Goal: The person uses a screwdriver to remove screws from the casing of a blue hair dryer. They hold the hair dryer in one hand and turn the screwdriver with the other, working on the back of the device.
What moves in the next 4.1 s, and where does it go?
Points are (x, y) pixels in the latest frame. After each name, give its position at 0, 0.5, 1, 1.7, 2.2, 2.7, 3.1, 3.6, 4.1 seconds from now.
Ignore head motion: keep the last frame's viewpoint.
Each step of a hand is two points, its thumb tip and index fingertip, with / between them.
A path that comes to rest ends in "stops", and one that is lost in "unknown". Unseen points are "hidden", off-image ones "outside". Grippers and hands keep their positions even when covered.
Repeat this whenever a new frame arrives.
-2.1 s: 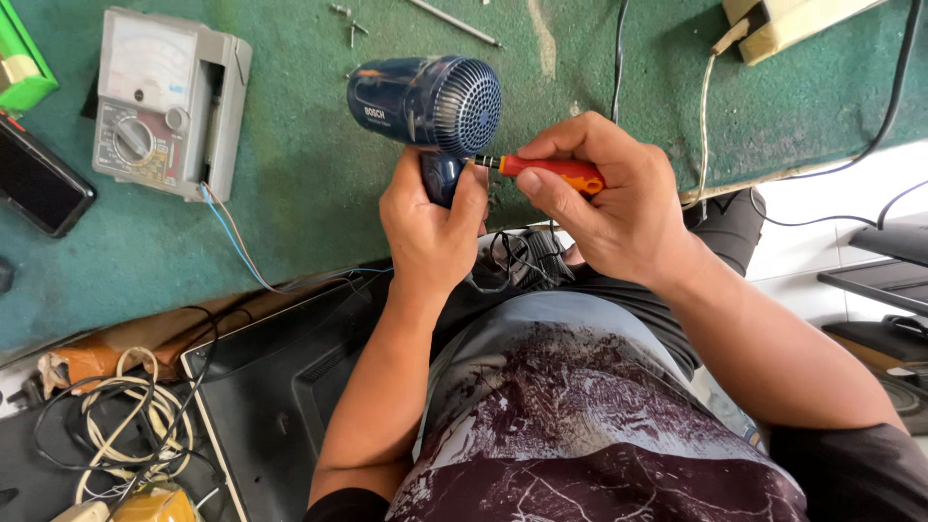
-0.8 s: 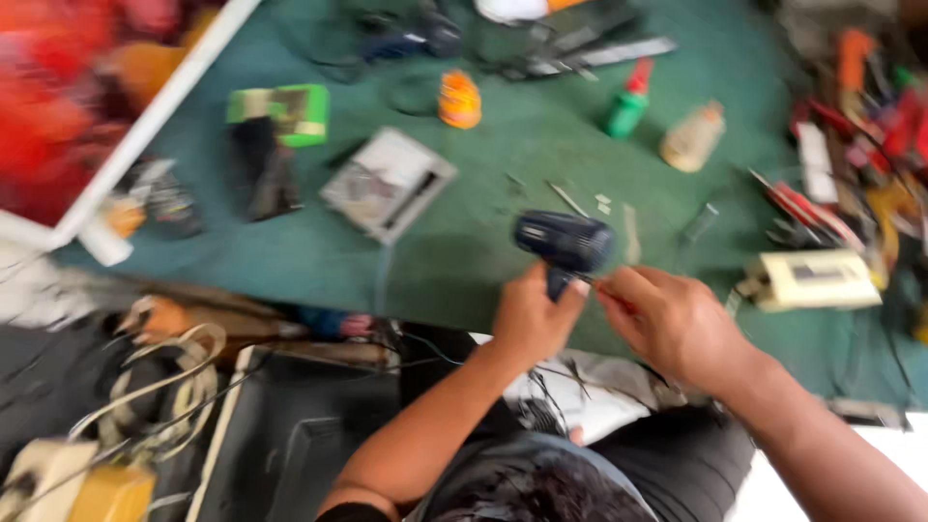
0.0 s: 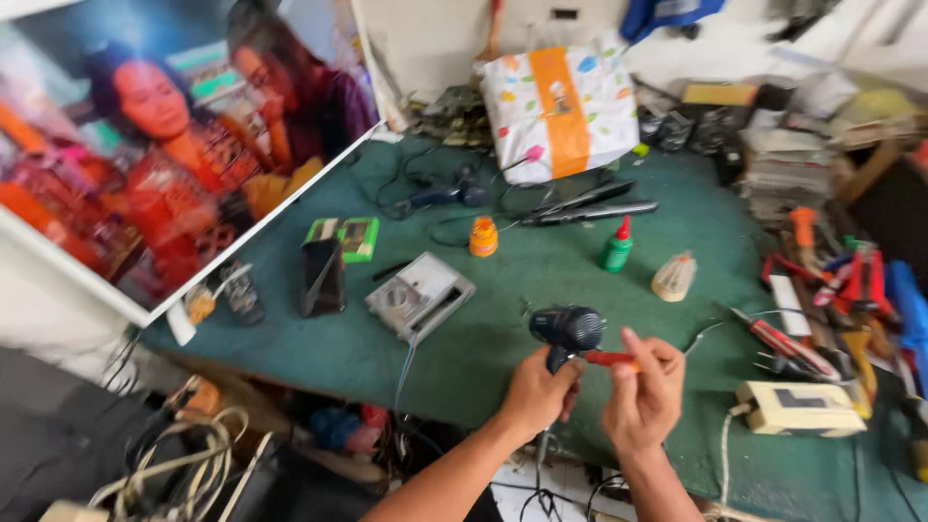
blue Bosch hair dryer: (564, 331) (578, 329) (570, 324) (569, 323) (571, 324) (576, 325) (577, 327) stops
red and orange screwdriver: (610, 358) (624, 362) (622, 363) (633, 348) (644, 373) (631, 366) stops
left hand: (580, 361)/(574, 378) (593, 366)/(586, 388) (586, 360)/(586, 381) (591, 347)/(583, 375) (588, 355)/(585, 378) (592, 359)/(589, 378) (595, 360)/(589, 380) (597, 362)/(592, 379) (602, 366)/(594, 382)
right hand: (625, 362)/(628, 335) (622, 373)/(650, 367) (618, 371)/(653, 365) (650, 341)/(658, 345) (643, 376)/(685, 376) (624, 366)/(670, 374) (623, 365)/(671, 372) (623, 369)/(673, 371) (614, 368)/(669, 371)

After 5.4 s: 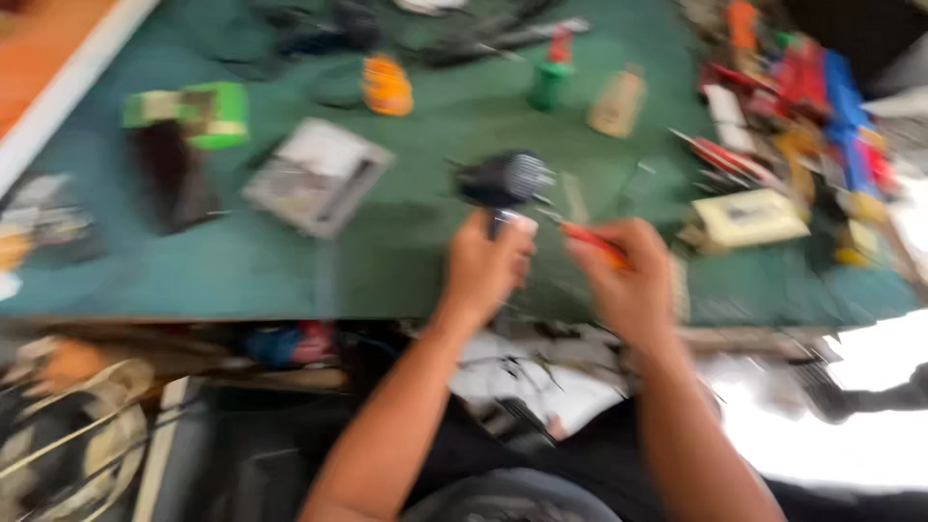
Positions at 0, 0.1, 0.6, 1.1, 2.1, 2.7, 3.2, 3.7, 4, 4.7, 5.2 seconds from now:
blue Bosch hair dryer: (500, 184) (520, 191) (523, 195) (527, 197) (529, 199) (524, 204) (525, 194) (529, 203) (536, 204) (546, 221) (548, 219)
red and orange screwdriver: (587, 239) (606, 244) (604, 244) (591, 240) (585, 236) (586, 236) (575, 217) (584, 246) (610, 269) (614, 286) (608, 273)
left hand: (524, 222)/(520, 230) (545, 228)/(538, 245) (544, 236)/(544, 245) (550, 237)/(545, 253) (550, 239)/(544, 255) (544, 241)/(530, 248) (545, 232)/(536, 251) (541, 238)/(540, 245) (554, 244)/(545, 264) (560, 262)/(552, 270) (563, 259)/(552, 270)
right hand: (568, 242)/(587, 230) (610, 247)/(604, 254) (591, 252)/(595, 243) (576, 243)/(576, 233) (578, 243)/(581, 228) (575, 244)/(579, 240) (568, 216)/(574, 219) (576, 261)/(575, 236) (600, 281)/(605, 251) (601, 282)/(602, 271) (593, 270)/(594, 255)

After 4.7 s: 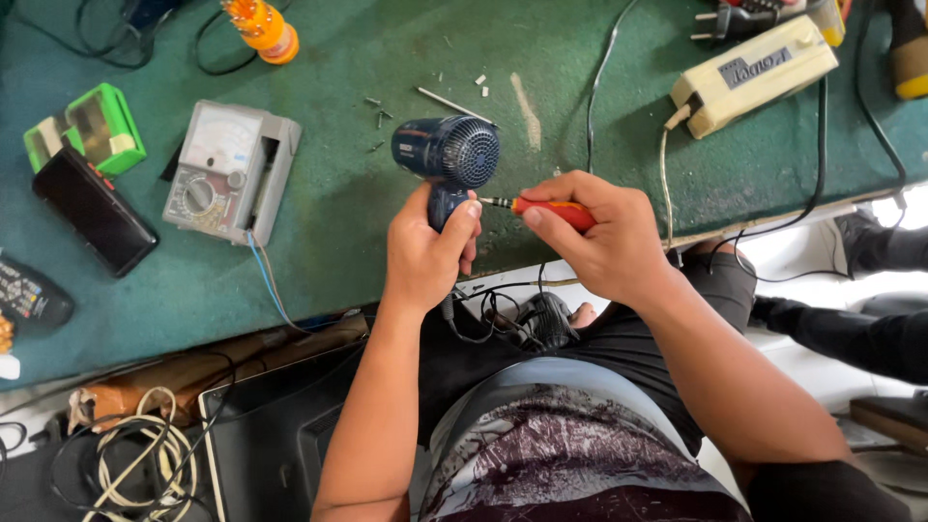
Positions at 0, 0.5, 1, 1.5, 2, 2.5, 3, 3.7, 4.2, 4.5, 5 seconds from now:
red and orange screwdriver: (545, 212) (529, 204) (521, 202) (516, 191) (513, 191) (510, 190) (506, 190) (505, 191) (497, 191) hidden hidden
left hand: (476, 202)/(473, 211) (477, 198)/(471, 213) (476, 201)/(466, 220) (479, 207)/(466, 203) (477, 209)/(463, 202) (475, 209)/(456, 210) (476, 206)/(463, 203) (477, 208)/(463, 202) (484, 200)/(469, 213) (478, 196)/(458, 214) (478, 195)/(454, 206)
right hand: (528, 212)/(527, 197) (512, 204)/(506, 188) (504, 203)/(494, 191) (520, 195)/(527, 199) (522, 211)/(531, 202) (508, 205)/(515, 198) (510, 191)/(523, 187) (502, 196)/(521, 186) (507, 191)/(511, 181) (510, 209)/(513, 198) (514, 197)/(516, 208)

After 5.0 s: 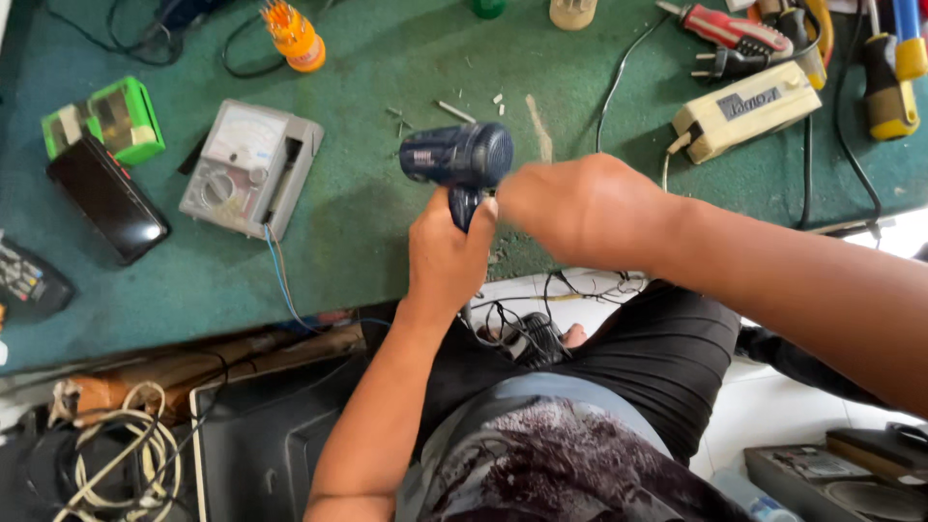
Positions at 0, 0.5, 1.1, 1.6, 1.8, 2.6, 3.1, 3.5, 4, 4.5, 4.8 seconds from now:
blue Bosch hair dryer: (457, 160) (460, 158) (442, 151) stops
red and orange screwdriver: hidden hidden (517, 161) (538, 175) (536, 175) (521, 169) (515, 168) (522, 174) (527, 186) (523, 180) (518, 181)
left hand: (493, 201)/(467, 211) (494, 197)/(470, 211) (480, 191)/(479, 215) (479, 186)/(477, 210) (482, 187)/(479, 212) (485, 191)/(475, 211) (478, 188)/(472, 212) stops
right hand: (531, 202)/(532, 212) (522, 201)/(528, 208) (506, 171)/(544, 129) (525, 172)/(574, 156) (521, 171)/(571, 159) (540, 160)/(542, 133) (518, 174)/(551, 125) (530, 188)/(558, 149) (541, 202)/(560, 169) (534, 196)/(555, 162) (521, 201)/(542, 164)

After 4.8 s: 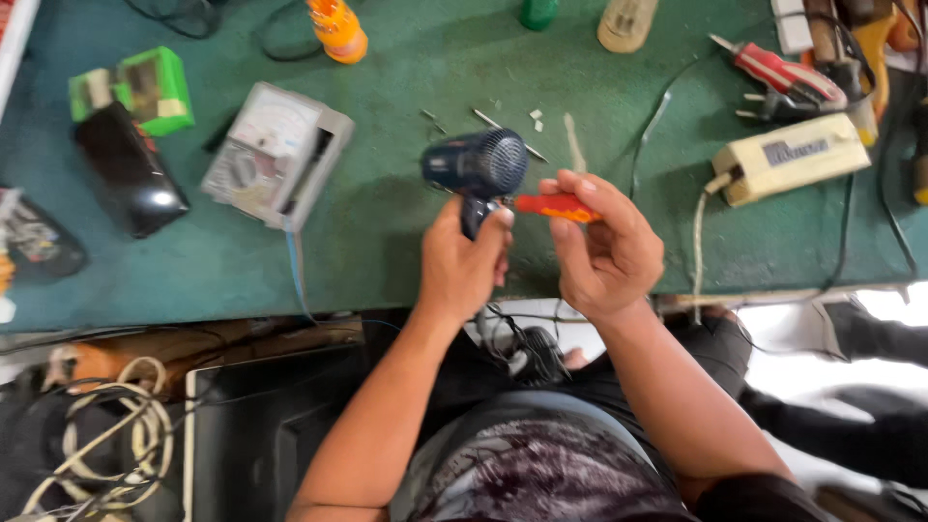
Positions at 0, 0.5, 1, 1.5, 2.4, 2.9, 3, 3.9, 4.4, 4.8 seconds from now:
left hand: (506, 211)/(505, 222) (504, 220)/(489, 232) (499, 219)/(487, 239) (497, 219)/(491, 235) (502, 208)/(497, 227) (508, 215)/(503, 237) (510, 213)/(504, 236) (513, 216)/(504, 237) (504, 219)/(487, 228) (501, 220)/(484, 241)
right hand: (552, 226)/(579, 192) (579, 213)/(605, 177) (566, 206)/(606, 202) (557, 244)/(589, 213) (545, 213)/(576, 194) (558, 210)/(613, 195) (555, 209)/(609, 193) (554, 208)/(611, 188) (580, 200)/(608, 198) (576, 206)/(595, 181)

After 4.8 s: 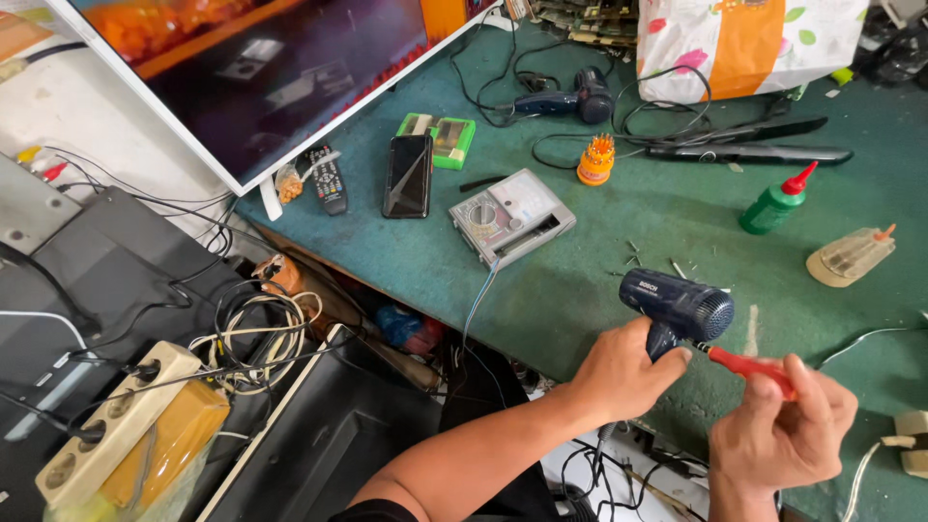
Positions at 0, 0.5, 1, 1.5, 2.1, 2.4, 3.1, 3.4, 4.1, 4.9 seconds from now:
blue Bosch hair dryer: (674, 307) (671, 301) (693, 319) (693, 317) (687, 320) (684, 314) (683, 318) (677, 314) (676, 315) (673, 305)
red and orange screwdriver: (747, 368) (745, 359) (749, 407) (763, 397) (760, 389) (747, 382) (756, 386) (725, 372) (729, 371) (742, 373)
left hand: (685, 352)/(654, 361) (683, 346)/(661, 359) (695, 353)/(676, 357) (703, 367)/(674, 370) (700, 366)/(670, 364) (699, 357)/(670, 359) (698, 358)/(665, 361) (695, 363)/(662, 354) (685, 361)/(666, 358) (685, 355)/(662, 360)
right hand: (764, 378)/(792, 367) (740, 358)/(780, 360) (723, 410)/(744, 388) (746, 392)/(752, 387) (747, 391)/(754, 384) (739, 388)/(747, 384) (728, 381)/(745, 383) (738, 388)/(740, 397) (709, 373)/(748, 369) (716, 367)/(736, 351)

